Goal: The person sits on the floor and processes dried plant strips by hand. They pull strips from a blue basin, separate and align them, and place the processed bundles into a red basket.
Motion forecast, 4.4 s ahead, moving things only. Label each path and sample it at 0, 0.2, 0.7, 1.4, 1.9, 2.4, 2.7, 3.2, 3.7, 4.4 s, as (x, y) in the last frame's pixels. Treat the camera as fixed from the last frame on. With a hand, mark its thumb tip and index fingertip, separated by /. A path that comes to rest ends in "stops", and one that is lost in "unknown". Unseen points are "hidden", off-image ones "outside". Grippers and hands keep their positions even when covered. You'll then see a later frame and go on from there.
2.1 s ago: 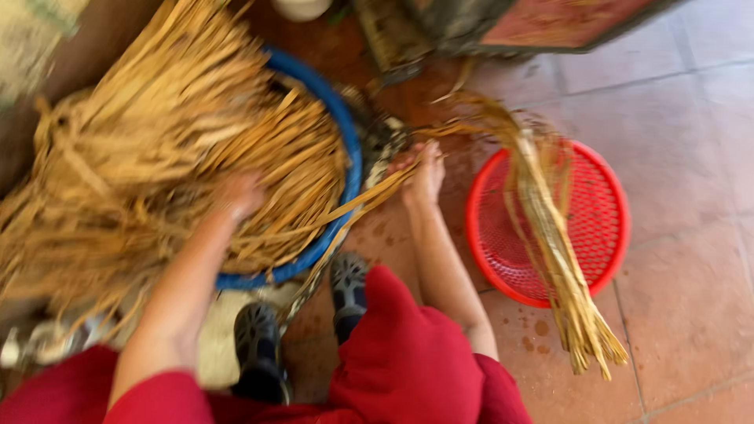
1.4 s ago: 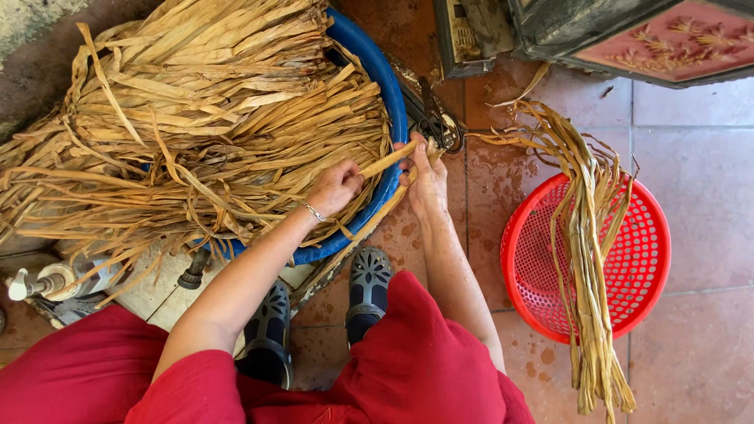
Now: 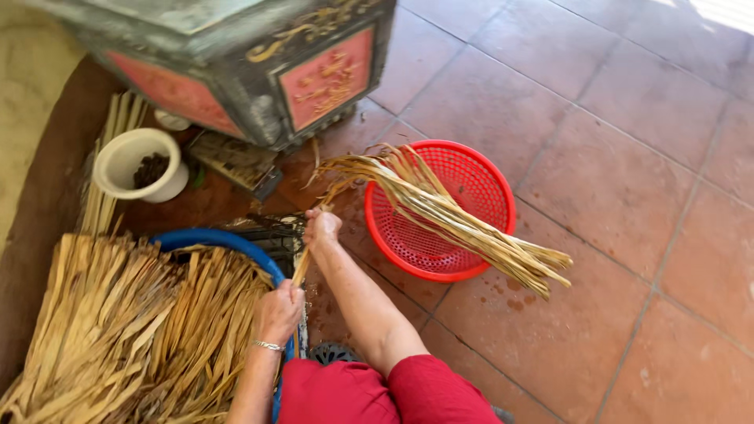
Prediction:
bundle of dried plant strips: (300, 269) (297, 265) (299, 260) (308, 272) (291, 310) (292, 307) (285, 302) (277, 312) (291, 328) (229, 269)
left hand: (295, 286)/(293, 294) (288, 293)/(283, 297) (218, 360)/(218, 366) (227, 330)/(223, 324) (208, 327)/(204, 324) (213, 335)/(210, 332) (223, 343)/(219, 341) (251, 283)/(234, 272) (254, 297)/(256, 296) (23, 404)/(33, 377)
right hand: (316, 212)/(312, 214) (322, 203)/(317, 202) (374, 146)/(372, 149) (292, 210)/(296, 215) (258, 262)/(257, 266) (263, 244)/(266, 246) (277, 241)/(272, 251) (244, 259)/(241, 258) (254, 275)/(249, 272) (328, 71)/(271, 118)

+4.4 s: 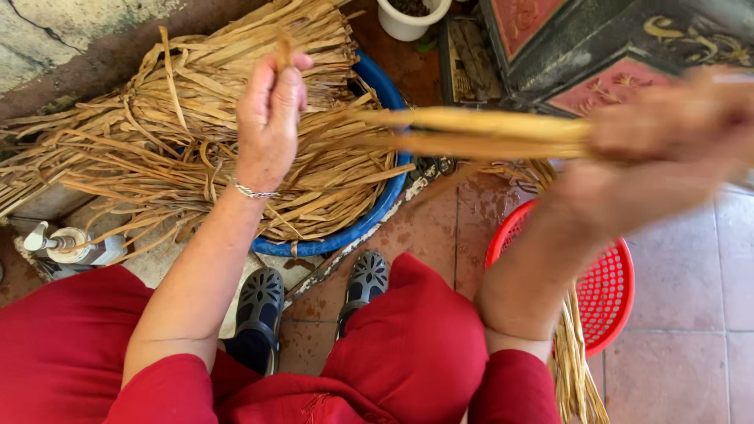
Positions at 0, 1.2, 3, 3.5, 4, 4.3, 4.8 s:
bundle of dried plant strips: (483, 132) (435, 157) hidden (479, 201) (401, 214) (402, 204) (398, 182)
left hand: (294, 73)/(310, 65) (444, 160)/(437, 166) (315, 193)/(318, 179) (358, 176)/(353, 164) (369, 168)/(369, 162) (368, 152)/(367, 150) (395, 132)/(400, 137)
right hand: outside/(710, 64) (489, 123)/(478, 126) unknown

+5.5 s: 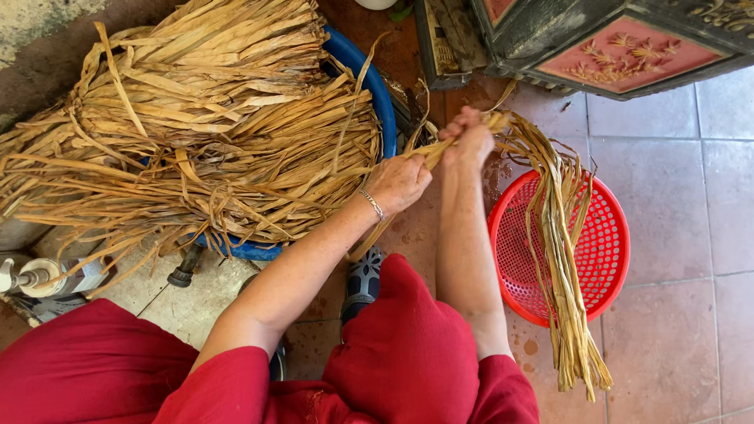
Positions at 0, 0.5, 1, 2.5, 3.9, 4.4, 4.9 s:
bundle of dried plant strips: (422, 159) (473, 188) (508, 181) (409, 165) (446, 87) (337, 86) (299, 155)
left hand: (426, 170)/(420, 178) (388, 227)/(380, 227) (308, 182)/(311, 181) (421, 134)/(418, 146) (423, 188)/(399, 69) (263, 141)/(259, 137) (267, 205)/(277, 177)
right hand: (480, 115)/(469, 111) (611, 150)/(606, 141) (652, 120)/(629, 126) (452, 97)/(444, 99) outside/(473, 12) unknown

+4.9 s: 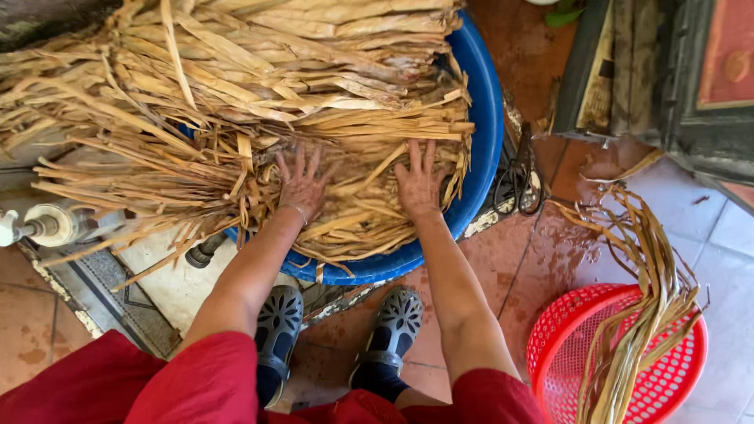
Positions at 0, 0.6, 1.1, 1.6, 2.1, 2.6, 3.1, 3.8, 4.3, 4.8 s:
bundle of dried plant strips: (371, 132) (379, 157) (523, 183) outside (682, 407) outside stops
bundle of dried plant strips: hidden hidden hidden hidden hidden hidden hidden (520, 244) (525, 239) (515, 270)
left hand: (320, 192)/(339, 160) (326, 180)/(328, 171) (357, 160)/(342, 141) (694, 283)/(741, 264) (422, 145)/(433, 129) (374, 171)/(369, 157) (389, 184)/(405, 153) (514, 251)/(521, 228) (530, 254)/(497, 259) (476, 300)/(464, 291)
right hand: (407, 178)/(403, 176) (434, 195)/(427, 174) (728, 244)/(721, 235) outside outside outside (510, 306)/(515, 291) (594, 242)/(563, 218) (589, 219)/(583, 217) (686, 266)/(682, 252)

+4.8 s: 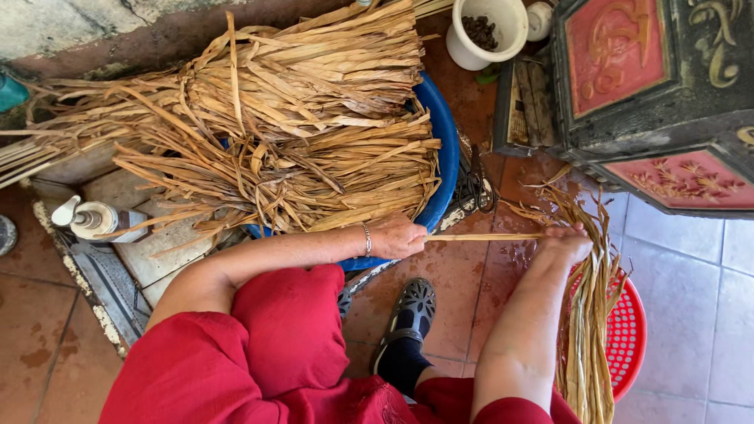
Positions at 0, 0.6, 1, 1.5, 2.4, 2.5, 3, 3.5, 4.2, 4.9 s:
bundle of dried plant strips: (454, 237) (472, 204) (409, 229) (458, 180) (478, 217) (478, 225) (502, 231) (395, 221) (400, 212) (406, 192)
left hand: (421, 242)/(413, 242) (336, 165)/(345, 148) (358, 165)/(365, 153) (446, 174)/(444, 170) (460, 226)/(445, 231) (454, 235)/(440, 237) (381, 228)/(376, 226) (329, 174)/(349, 158) (391, 178)/(394, 166) (425, 171)/(411, 177)
right hand: (575, 226)/(569, 216) (548, 174)/(535, 172) (452, 166)/(438, 163) (495, 152)/(489, 147) (565, 218)/(567, 211) (593, 236)/(591, 228) (662, 245)/(656, 253) (458, 164)/(443, 165) (445, 160)/(438, 156) (456, 163)/(446, 160)

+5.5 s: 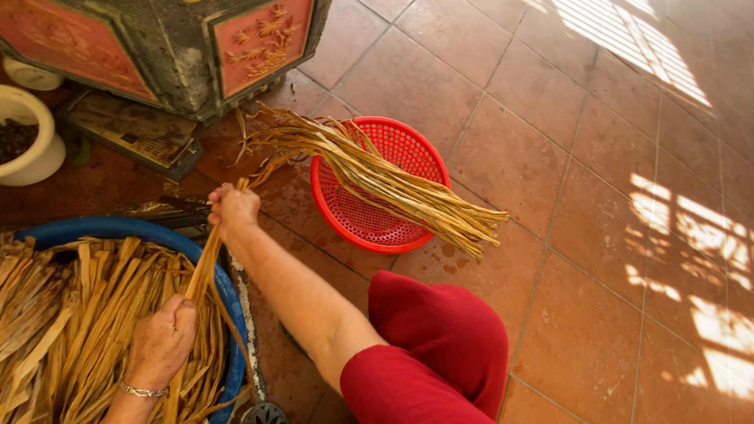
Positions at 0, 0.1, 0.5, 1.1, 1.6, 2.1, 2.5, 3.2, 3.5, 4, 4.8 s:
bundle of dried plant strips: (198, 283) (196, 279) (217, 263) (231, 217) (215, 299) (148, 291) (149, 305) (165, 274) (206, 245) (267, 189) (228, 213)
left hand: (185, 300)/(189, 307) (184, 304)/(187, 313) (190, 311)/(192, 316) (152, 389)/(156, 372) (128, 315)/(106, 291) (128, 291)/(120, 277) (122, 262)/(112, 273) (154, 262)/(160, 266) (185, 290)/(194, 298) (174, 323)/(172, 326) (124, 337)/(126, 340)
right hand: (221, 186)/(222, 189) (228, 177)/(229, 180) (268, 152)/(259, 153) (255, 114)/(249, 122) (164, 236)/(174, 242) (111, 268)/(108, 258) (117, 244)/(103, 259) (173, 189)/(165, 201) (256, 136)/(248, 142) (362, 74)/(356, 79) (202, 120)/(204, 137)

